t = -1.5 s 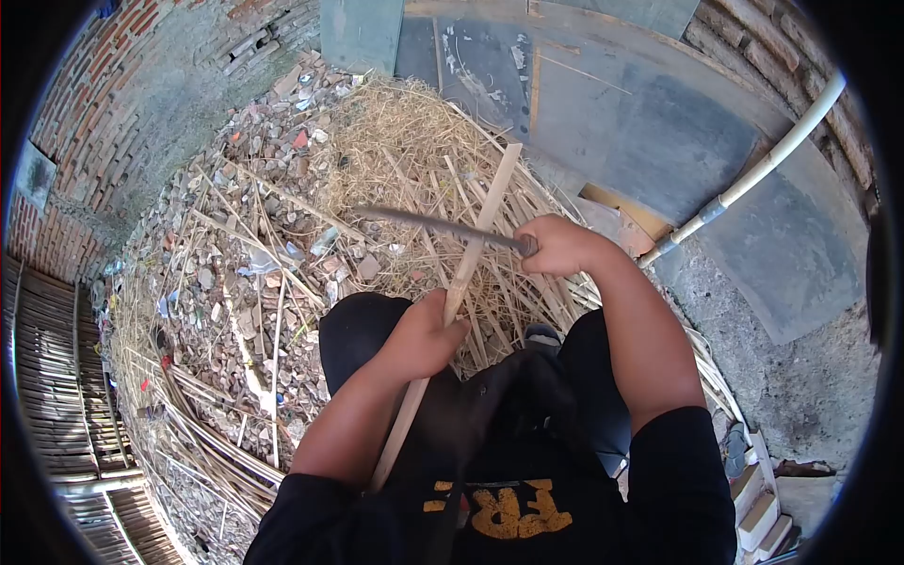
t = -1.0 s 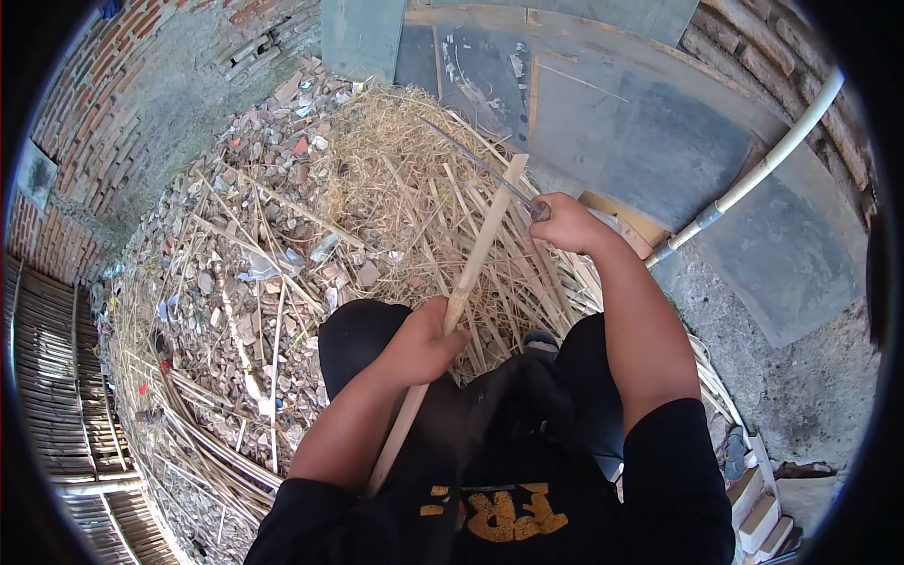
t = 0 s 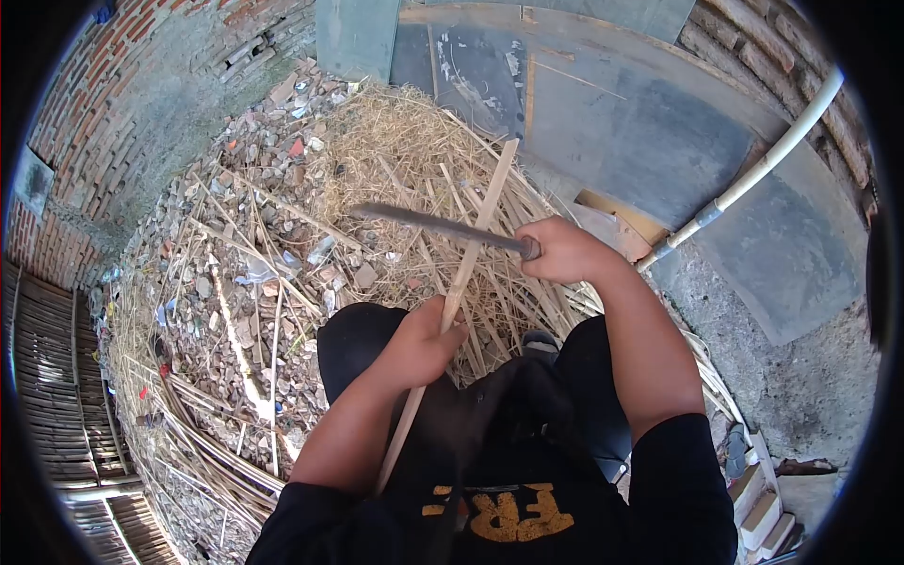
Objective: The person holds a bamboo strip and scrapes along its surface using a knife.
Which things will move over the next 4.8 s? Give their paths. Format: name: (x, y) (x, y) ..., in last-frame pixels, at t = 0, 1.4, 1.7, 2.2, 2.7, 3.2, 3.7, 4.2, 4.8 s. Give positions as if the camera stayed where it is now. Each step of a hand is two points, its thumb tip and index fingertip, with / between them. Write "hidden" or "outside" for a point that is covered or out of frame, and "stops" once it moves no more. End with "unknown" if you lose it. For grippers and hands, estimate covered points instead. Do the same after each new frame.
long-bladed knife: (448, 226) (421, 249) (443, 198) (433, 216) (416, 264) (445, 203) (444, 203) (439, 242) (505, 156)
left hand: (467, 329)/(459, 325) (462, 318)/(453, 304) (458, 322)/(450, 309) (458, 327)/(445, 316) (460, 325)/(453, 314) (457, 326)/(445, 315) (460, 330)/(449, 319) (466, 334)/(456, 322) (469, 341)/(461, 327)
right hand: (527, 271)/(520, 252) (504, 275)/(503, 267) (513, 254)/(510, 241) (508, 265)/(503, 252) (506, 277)/(496, 262) (513, 250)/(510, 239) (519, 251)/(518, 242) (523, 256)/(524, 244) (553, 218)/(554, 202)

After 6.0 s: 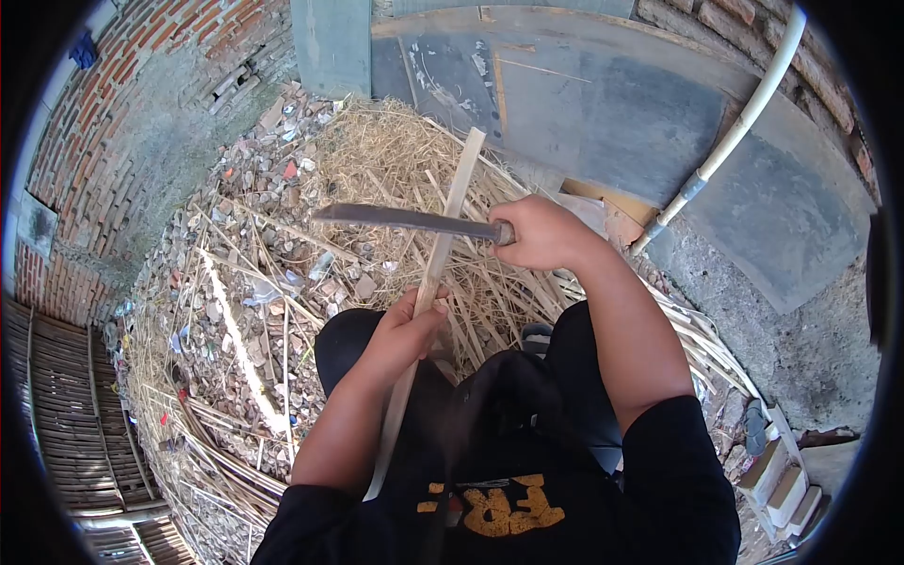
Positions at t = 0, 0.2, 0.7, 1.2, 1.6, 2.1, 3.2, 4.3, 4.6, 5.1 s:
flat bamboo strip: (424, 301) (422, 303) (422, 310) (425, 309) (429, 310) (432, 313) (427, 314) (438, 269) (460, 285) (434, 272)
long-bladed knife: (418, 220) (409, 256) (414, 222) (404, 255) (410, 266) (443, 192) (444, 193) (473, 104) (474, 104) (471, 116)
left hand: (445, 309)/(446, 297) (447, 314)/(442, 299) (447, 321)/(436, 308) (453, 326)/(439, 312) (456, 328)/(440, 313) (458, 329)/(440, 316) (453, 334)/(434, 319) (445, 269)/(455, 248) (471, 323)/(444, 272) (451, 294)/(442, 302)
right hand: (503, 252)/(500, 233) (494, 272)/(486, 255) (487, 252)/(476, 240) (487, 266)/(480, 251) (496, 274)/(493, 255) (518, 238)/(508, 228) (525, 228)/(516, 217) (486, 199)/(498, 191) (479, 203)/(489, 197) (524, 187)/(536, 166)

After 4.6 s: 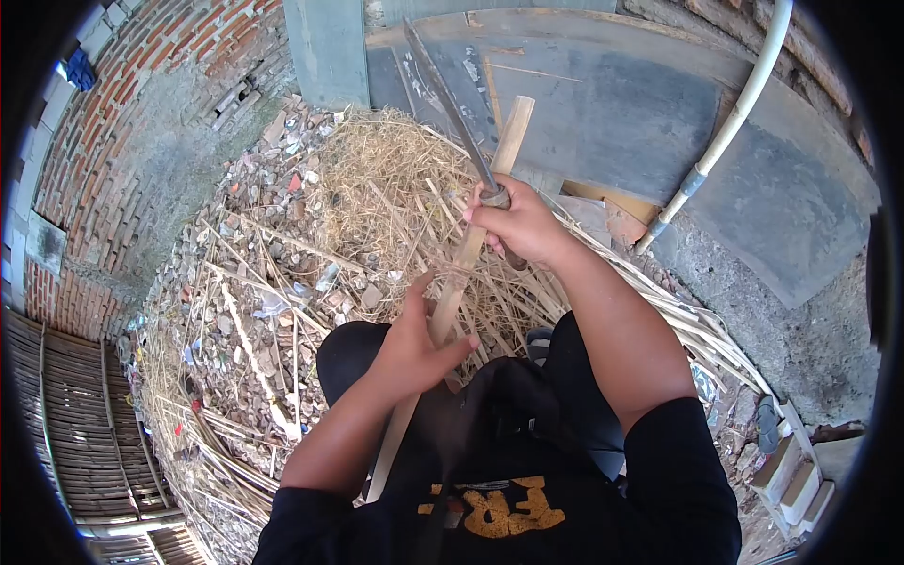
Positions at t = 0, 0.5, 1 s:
flat bamboo strip: (451, 297) (426, 284) (409, 289)
long-bladed knife: (455, 116) (455, 127) (402, 213)
left hand: (463, 333)/(437, 283) (443, 305)/(435, 313) (435, 308)/(420, 306)
right hand: (466, 214)/(475, 208) (511, 196)/(524, 173) (478, 246)/(485, 228)

